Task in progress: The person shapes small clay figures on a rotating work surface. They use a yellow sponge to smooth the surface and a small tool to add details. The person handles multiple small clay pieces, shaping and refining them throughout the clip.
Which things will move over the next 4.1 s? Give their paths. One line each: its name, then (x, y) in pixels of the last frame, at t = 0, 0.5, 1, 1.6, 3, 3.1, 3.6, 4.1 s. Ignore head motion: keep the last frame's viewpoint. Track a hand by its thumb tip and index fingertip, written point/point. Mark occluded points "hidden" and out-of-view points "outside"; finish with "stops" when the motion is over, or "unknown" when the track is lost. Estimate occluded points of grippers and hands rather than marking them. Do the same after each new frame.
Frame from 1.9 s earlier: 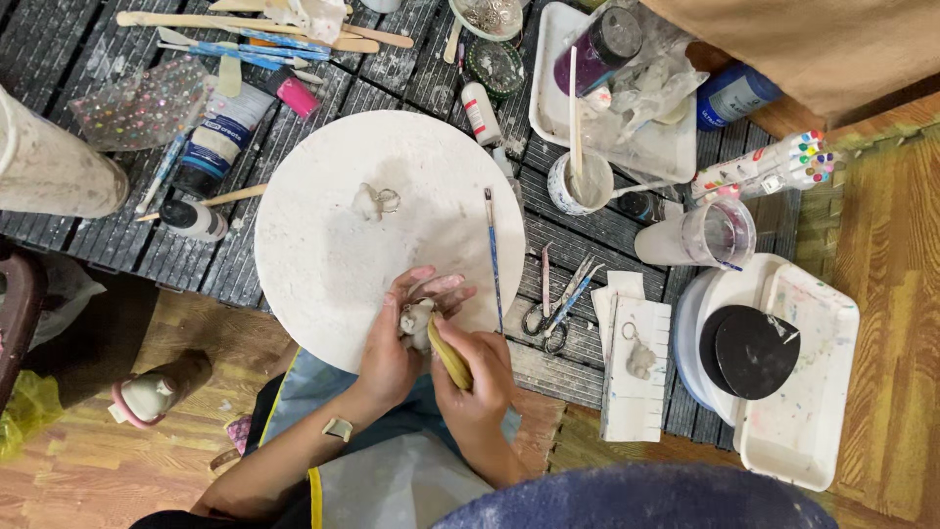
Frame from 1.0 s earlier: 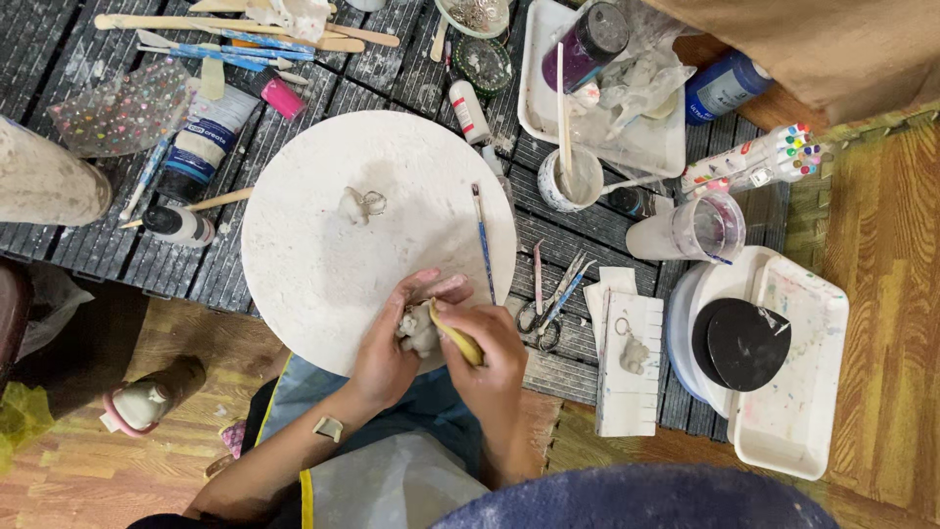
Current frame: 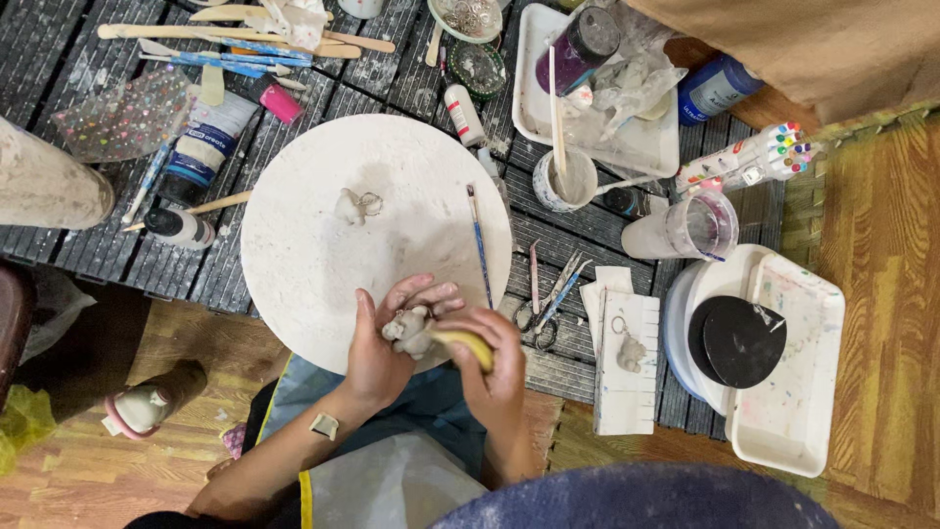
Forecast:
gray clay bear figure: (410, 331) (365, 351) (363, 354) (380, 348) (470, 333) (479, 331) (498, 299) (493, 300)
round yellow sponge: (466, 345) (407, 369) (393, 366) (406, 422) (502, 391) (507, 380) (512, 327) (497, 325)
left hand: (356, 288)/(428, 280) (315, 306)/(390, 299) (317, 306)/(391, 299) (312, 315)/(399, 296) (402, 295)/(482, 288) (408, 296)/(488, 287) (436, 276)/(511, 272) (433, 281)/(505, 276)
right hand: (452, 340)/(467, 311) (388, 359)/(387, 340) (376, 364)/(381, 333) (389, 400)/(388, 386) (486, 382)/(494, 386) (494, 377)/(502, 379) (502, 348)/(496, 334) (503, 340)/(503, 331)

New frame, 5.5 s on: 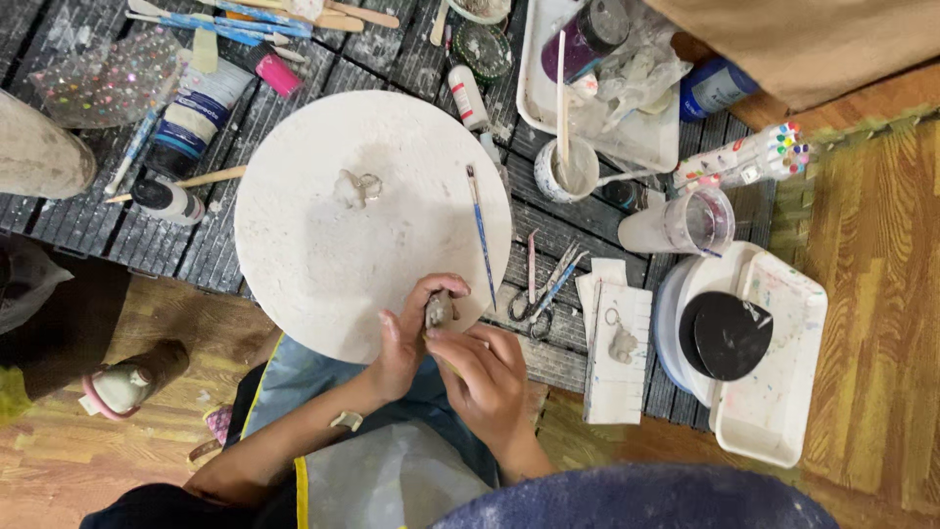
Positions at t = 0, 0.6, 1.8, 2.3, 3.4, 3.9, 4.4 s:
gray clay bear figure: (438, 310) (421, 318) (440, 312) (462, 320) (484, 338) (477, 346) (491, 345)
round yellow sponge: hidden (465, 369) (508, 271) (511, 283) (522, 293) (517, 296) (525, 295)
left hand: (375, 316)/(459, 292) (370, 286)/(434, 289) (414, 322)/(434, 246) (445, 342)/(457, 272) (459, 347)/(476, 313) (463, 362)/(480, 316) (462, 363)/(492, 318)
right hand: (434, 353)/(437, 343) (450, 366)/(476, 349) (428, 355)/(472, 304) (454, 343)/(474, 301) (477, 334)/(496, 327) (468, 351)/(486, 348) (481, 346)/(500, 345)

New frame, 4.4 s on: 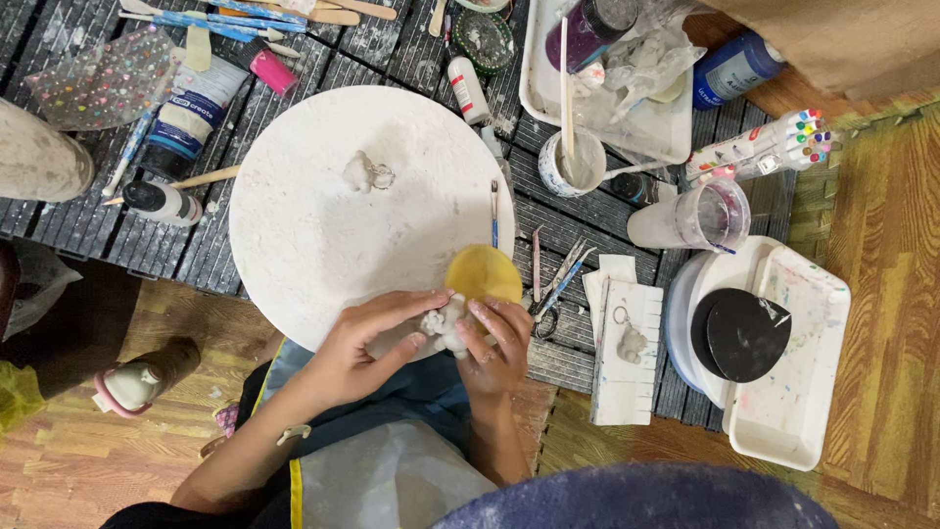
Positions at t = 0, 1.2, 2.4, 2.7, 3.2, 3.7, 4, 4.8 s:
gray clay bear figure: (448, 323) (453, 329) (464, 332) (439, 316) (434, 311) (435, 310) (435, 304) (449, 306)
left hand: (419, 339)/(444, 296) (425, 339)/(451, 295) (436, 354)/(450, 295) (443, 368)/(432, 278) (433, 350)/(428, 275) (435, 349)/(432, 273) (435, 339)/(432, 271) (445, 339)/(451, 288)
right hand: (443, 326)/(458, 323) (448, 329)/(468, 325) (450, 334)/(478, 317) (429, 325)/(452, 308) (418, 319)/(439, 304) (426, 321)/(455, 299) (468, 313)/(475, 292) (462, 312)/(469, 304)

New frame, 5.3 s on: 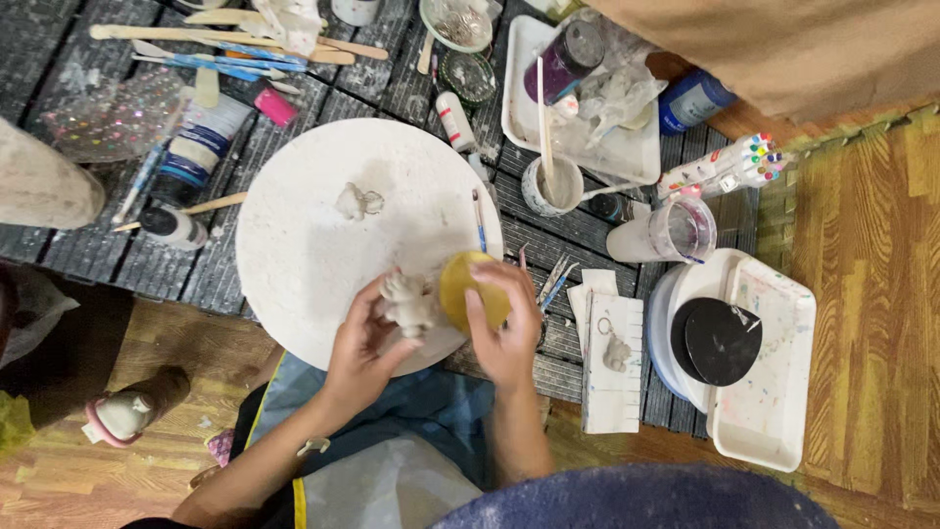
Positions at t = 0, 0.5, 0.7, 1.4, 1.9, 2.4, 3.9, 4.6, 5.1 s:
gray clay bear figure: (407, 304) (362, 262) (375, 252) (393, 244) (379, 241) (386, 249) (383, 265) (392, 277) (393, 279)
round yellow sponge: (473, 291) (441, 264) (433, 253) (454, 245) (466, 269) (427, 288) (433, 298) (456, 306) (448, 311)
blue-handled paintbrush: (480, 226) (443, 193) (444, 169) stops
left hand: (421, 340)/(397, 278) (368, 288)/(356, 240) (384, 287)/(362, 224) (385, 260)/(387, 216) (377, 253)/(375, 213) (392, 271)/(375, 227) (403, 285)/(371, 251) (408, 298)/(394, 261) (410, 299)/(394, 266)
right hand: (469, 291)/(473, 274) (417, 211)/(429, 173) (423, 282)/(441, 237) (437, 263)/(475, 229) (464, 261)/(483, 244) (412, 280)/(429, 278) (419, 285)/(429, 289) (440, 299)/(464, 289) (432, 302)/(450, 297)

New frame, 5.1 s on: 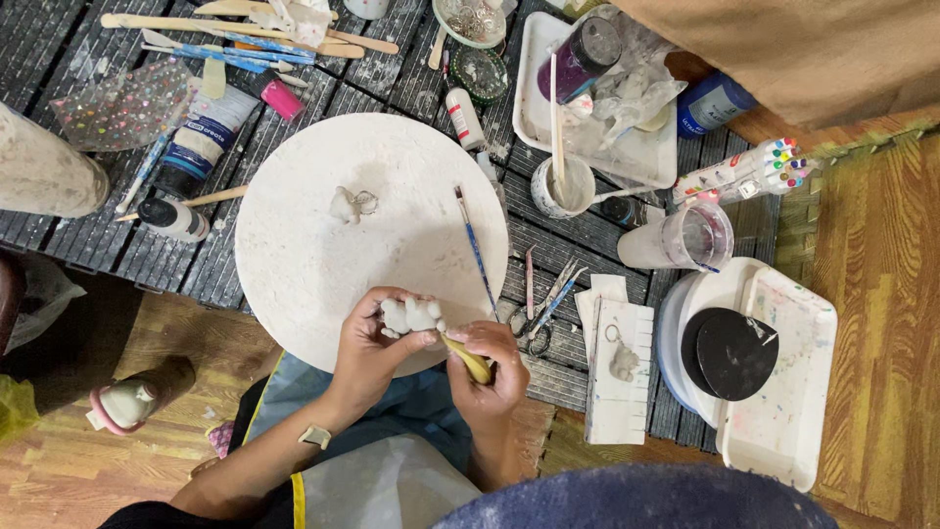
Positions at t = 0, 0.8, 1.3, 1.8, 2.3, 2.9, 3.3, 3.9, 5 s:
gray clay bear figure: (411, 314) (408, 316) (406, 317) (415, 303) (405, 298) (401, 296) (402, 296) (425, 307) (416, 292)
round yellow sponge: (468, 359) (473, 352) (470, 353) (476, 337) (451, 334) (445, 330) (451, 323) (460, 340) (474, 331)
left hand: (428, 336)/(413, 301) (425, 339)/(409, 303) (424, 337)/(403, 307) (428, 324)/(411, 278) (417, 314)/(409, 271) (417, 316)/(407, 272) (416, 316)/(407, 273) (432, 328)/(431, 288) (427, 313)/(421, 269)
right hand: (451, 345)/(471, 343) (455, 335)/(474, 336) (451, 334)/(473, 337) (464, 322)/(511, 325) (437, 316)/(471, 312) (430, 312)/(458, 309) (431, 314)/(472, 302) (450, 312)/(478, 307) (457, 309)/(476, 317)

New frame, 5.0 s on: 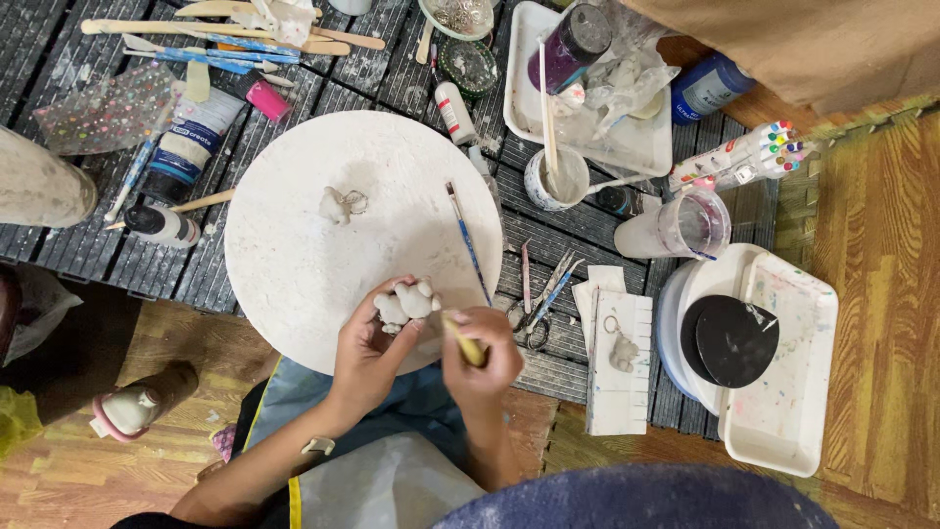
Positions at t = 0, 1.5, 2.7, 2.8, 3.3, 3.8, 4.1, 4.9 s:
round yellow sponge: (464, 342) (467, 336) (478, 321) (474, 327) (481, 331) (490, 331) (462, 348) (441, 333)
right hand: (446, 320)/(465, 328) (442, 322)/(455, 320) (460, 311)/(489, 295) (455, 315)/(490, 303) (460, 312)/(490, 305) (472, 316)/(498, 305) (435, 325)/(456, 324) (443, 312)/(456, 304)

